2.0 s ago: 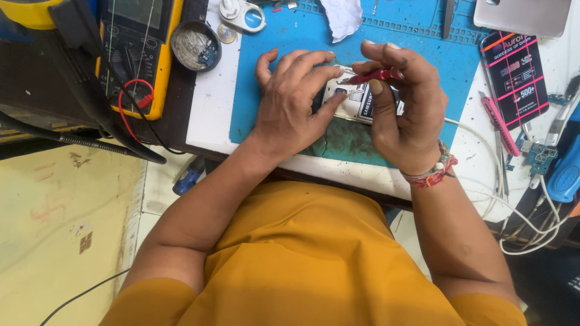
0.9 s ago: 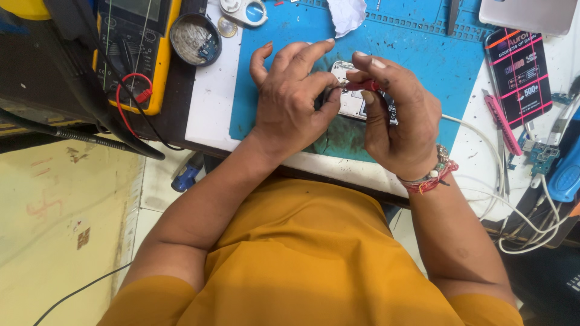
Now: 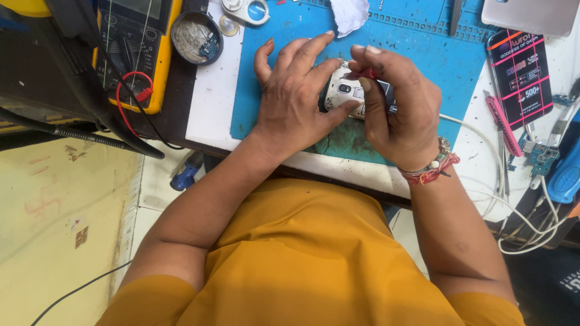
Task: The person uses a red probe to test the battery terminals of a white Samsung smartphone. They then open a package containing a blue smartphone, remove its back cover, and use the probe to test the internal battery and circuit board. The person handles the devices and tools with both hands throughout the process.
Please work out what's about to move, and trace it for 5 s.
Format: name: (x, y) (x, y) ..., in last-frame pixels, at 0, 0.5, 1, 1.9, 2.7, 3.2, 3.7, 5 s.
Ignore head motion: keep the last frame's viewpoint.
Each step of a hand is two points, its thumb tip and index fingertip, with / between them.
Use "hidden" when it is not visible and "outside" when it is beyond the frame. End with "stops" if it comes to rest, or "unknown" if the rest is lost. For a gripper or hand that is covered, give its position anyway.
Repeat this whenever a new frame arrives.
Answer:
red screwdriver: (365, 73) (359, 68) (361, 74) hidden hidden hidden hidden outside
white Samsung smartphone: (359, 93) (352, 95) (359, 94) (348, 88) (339, 90) (378, 98) (376, 97) (378, 93)
silver phone back cover: (528, 14) (528, 14) (528, 14) (528, 14) (528, 14) (528, 14) hidden (381, 93)
left hand: (354, 106)/(338, 64) (355, 106)/(339, 65) (359, 106)/(341, 63) (355, 105)/(340, 64) (348, 108)/(340, 65) (358, 108)/(340, 65) (364, 126)/(342, 48) (336, 112)/(348, 65)
right hand: (366, 73)/(369, 49) (351, 71)/(376, 67) (373, 66)/(418, 84) (360, 66)/(390, 63) (361, 81)/(375, 66) (500, 40)/(525, 12) unknown

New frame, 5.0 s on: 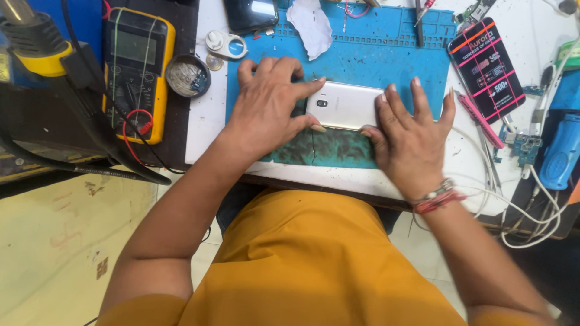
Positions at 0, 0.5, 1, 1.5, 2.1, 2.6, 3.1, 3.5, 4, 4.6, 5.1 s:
white Samsung smartphone: (352, 107) (354, 112) (326, 135) (278, 89) (535, 49) (526, 33) stops
white charging cable: (478, 148) (478, 148) (473, 227) (410, 234) (449, 232) (486, 230) stops
yellow rubber band: hidden hidden hidden hidden hidden hidden hidden hidden hidden (302, 80) (306, 98)
left hand: (316, 128)/(320, 87) (325, 136)/(316, 101) (333, 131)/(349, 118) (286, 91)/(296, 71) (358, 143)/(360, 127) (356, 140)/(358, 130) (356, 143)/(359, 134) (357, 143)/(359, 135) (360, 145)/(362, 135) (335, 108)/(337, 67) (271, 92)/(349, 66)
right hand: (367, 128)/(379, 101) (365, 141)/(375, 123) (344, 166)/(351, 144) (408, 230)/(411, 211) (567, 58)/(554, 63) outside outside (573, 126)/outside (551, 142)/outside (371, 140)/(392, 101) (320, 156)/(342, 129)

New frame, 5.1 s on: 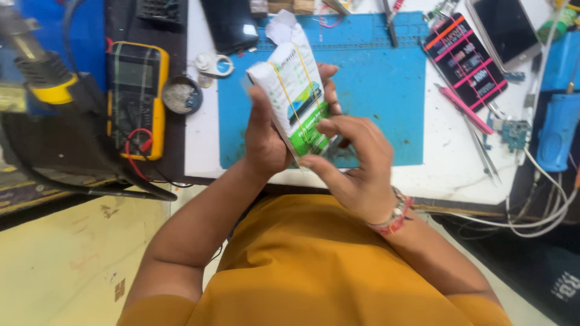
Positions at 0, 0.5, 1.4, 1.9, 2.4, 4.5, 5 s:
white and green pouch: (295, 100) (297, 107) (257, 95) (288, 108) (292, 108) (319, 76) (302, 84)
yellow rubber band: (292, 101) (325, 128) (255, 66) (298, 95) (302, 96) hidden hidden
left hand: (257, 96)/(332, 72) (294, 110)/(305, 85) (238, 84)/(277, 52) (294, 113)/(297, 83) (294, 121)/(299, 91) unknown
right hand: (311, 156)/(329, 130) (339, 201)/(346, 198) (347, 133)/(354, 118) (304, 134)/(314, 132) (302, 136)/(310, 135) (370, 112)/(352, 101) (352, 123)/(338, 113)

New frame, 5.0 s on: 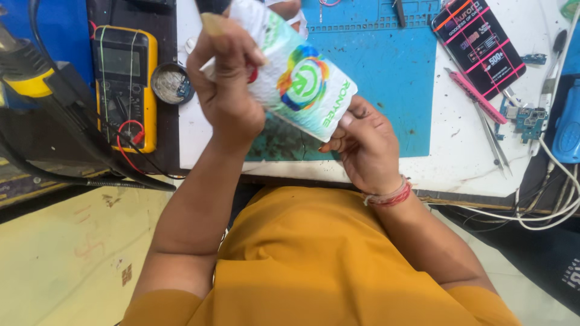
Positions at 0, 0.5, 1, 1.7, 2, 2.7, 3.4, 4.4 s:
white and green pouch: (292, 72) (278, 82) (299, 82) (214, 46) (232, 54) stops
blue smartphone: hidden (340, 115) (356, 117) (372, 98) (368, 140) (325, 83) (350, 121) (353, 127)
left hand: (214, 43)/(252, 55) (189, 48)/(227, 69) (233, 34)/(249, 32) (258, 62)/(192, 24) (345, 108)/(384, 118) (344, 93)/(330, 67) (359, 121)/(358, 99) (343, 175)/(357, 122)
right hand: (351, 112)/(335, 102) (341, 119)/(338, 117) (353, 119)/(350, 123) (421, 120)/(424, 121) (414, 97)/(402, 86) (340, 152)/(357, 122) (358, 171)/(351, 170) (371, 145)/(395, 140)

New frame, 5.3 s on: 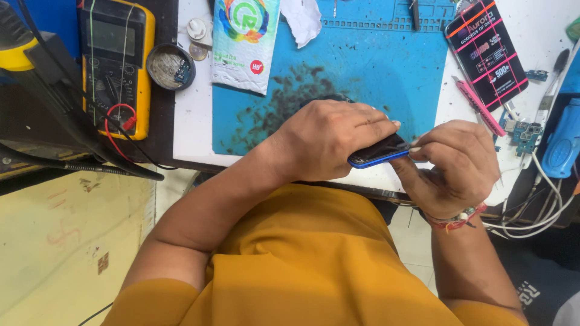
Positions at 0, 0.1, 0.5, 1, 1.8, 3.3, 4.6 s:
blue smartphone: (372, 145) (371, 145) (367, 140) (353, 121) (330, 111) (353, 119) (325, 100)
left hand: (358, 146)/(396, 124) (359, 144)/(393, 123) (358, 138)/(388, 119) (365, 135)/(384, 115) (358, 127)/(355, 129) (318, 105)/(329, 95) (334, 154)/(306, 70)
right hand: (386, 146)/(419, 154) (385, 144)/(416, 154) (387, 143)/(413, 152) (370, 148)/(394, 159) (382, 135)/(389, 135) (416, 105)/(394, 91) (354, 142)/(384, 102)

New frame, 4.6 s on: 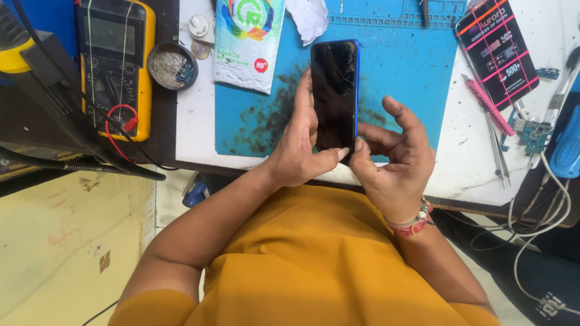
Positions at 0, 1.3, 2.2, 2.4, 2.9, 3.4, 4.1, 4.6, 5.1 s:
blue smartphone: (334, 98) (325, 111) (324, 104) (324, 104) (324, 105) (322, 102) (324, 106) (328, 109) (326, 111)
pink utility knife: (489, 107) (479, 100) (410, 166) (405, 164) (401, 171) (377, 188) (392, 185) (406, 141) (389, 142)
left hand: (343, 154)/(315, 66) (330, 112)/(328, 84) (333, 103)/(328, 80) (334, 103)/(329, 81) (334, 105)/(328, 85) (343, 107)/(326, 89) (350, 131)/(323, 82) (354, 141)/(327, 83) (353, 140)/(324, 83)
right hand: (364, 141)/(396, 101) (467, 111)/(478, 107) (385, 146)/(391, 125) (371, 149)/(373, 133) (370, 145)/(370, 135) (359, 142)/(363, 137) (364, 152)/(368, 143) (374, 121)/(376, 102) (359, 118)/(363, 104)

